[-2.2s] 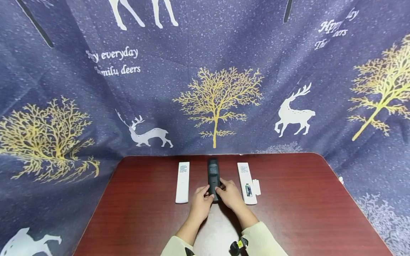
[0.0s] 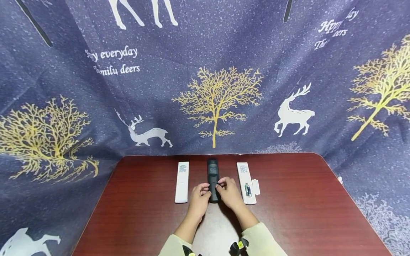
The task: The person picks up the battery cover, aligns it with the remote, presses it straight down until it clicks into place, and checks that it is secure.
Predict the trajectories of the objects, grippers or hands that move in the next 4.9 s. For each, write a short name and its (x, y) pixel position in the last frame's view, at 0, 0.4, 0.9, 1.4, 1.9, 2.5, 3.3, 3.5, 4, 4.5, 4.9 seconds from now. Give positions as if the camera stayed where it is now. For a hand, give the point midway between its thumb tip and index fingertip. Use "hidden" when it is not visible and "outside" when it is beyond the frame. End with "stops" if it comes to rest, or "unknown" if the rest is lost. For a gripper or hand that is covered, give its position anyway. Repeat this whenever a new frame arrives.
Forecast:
left hand: (209, 190) (210, 188) (212, 187) (216, 188) (221, 190) (226, 196) (232, 200) (233, 200) (236, 200) (239, 199) (241, 199)
right hand: (217, 185) (218, 182) (222, 180) (229, 177) (236, 178) (244, 179) (253, 181) (255, 182) stops

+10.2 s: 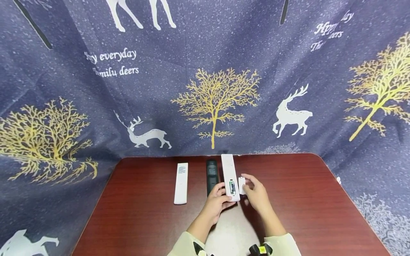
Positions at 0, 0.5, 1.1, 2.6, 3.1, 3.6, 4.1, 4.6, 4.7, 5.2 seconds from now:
white remote control: (230, 177) (226, 177) stops
white battery cover: (242, 186) (239, 184) (233, 184) (224, 189) stops
left hand: (229, 191) (225, 191) (221, 191) (218, 192) (219, 192) (220, 192) (220, 192) stops
right hand: (243, 181) (240, 179) (233, 179) (223, 183) (224, 184) (225, 181) (226, 176) stops

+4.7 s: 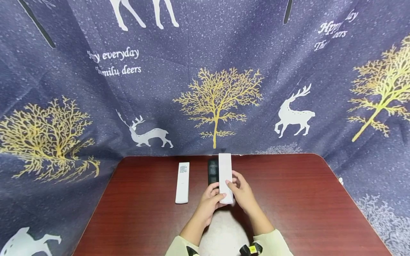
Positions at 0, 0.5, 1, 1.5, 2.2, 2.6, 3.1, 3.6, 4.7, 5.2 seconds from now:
white remote control: (226, 178) (225, 178) (225, 178) (225, 178) (225, 179) (226, 179) (228, 178) (230, 178) (236, 177) (239, 177)
white battery cover: (226, 191) (226, 191) (226, 191) (226, 191) (226, 191) (226, 192) (229, 190) (231, 190) (237, 189) (240, 189)
left hand: (224, 189) (224, 190) (224, 190) (223, 190) (223, 190) (224, 190) (225, 191) (225, 190) (231, 193) (233, 195)
right hand: (228, 177) (227, 177) (227, 177) (227, 177) (227, 177) (228, 178) (231, 176) (233, 176) (239, 176) (241, 176)

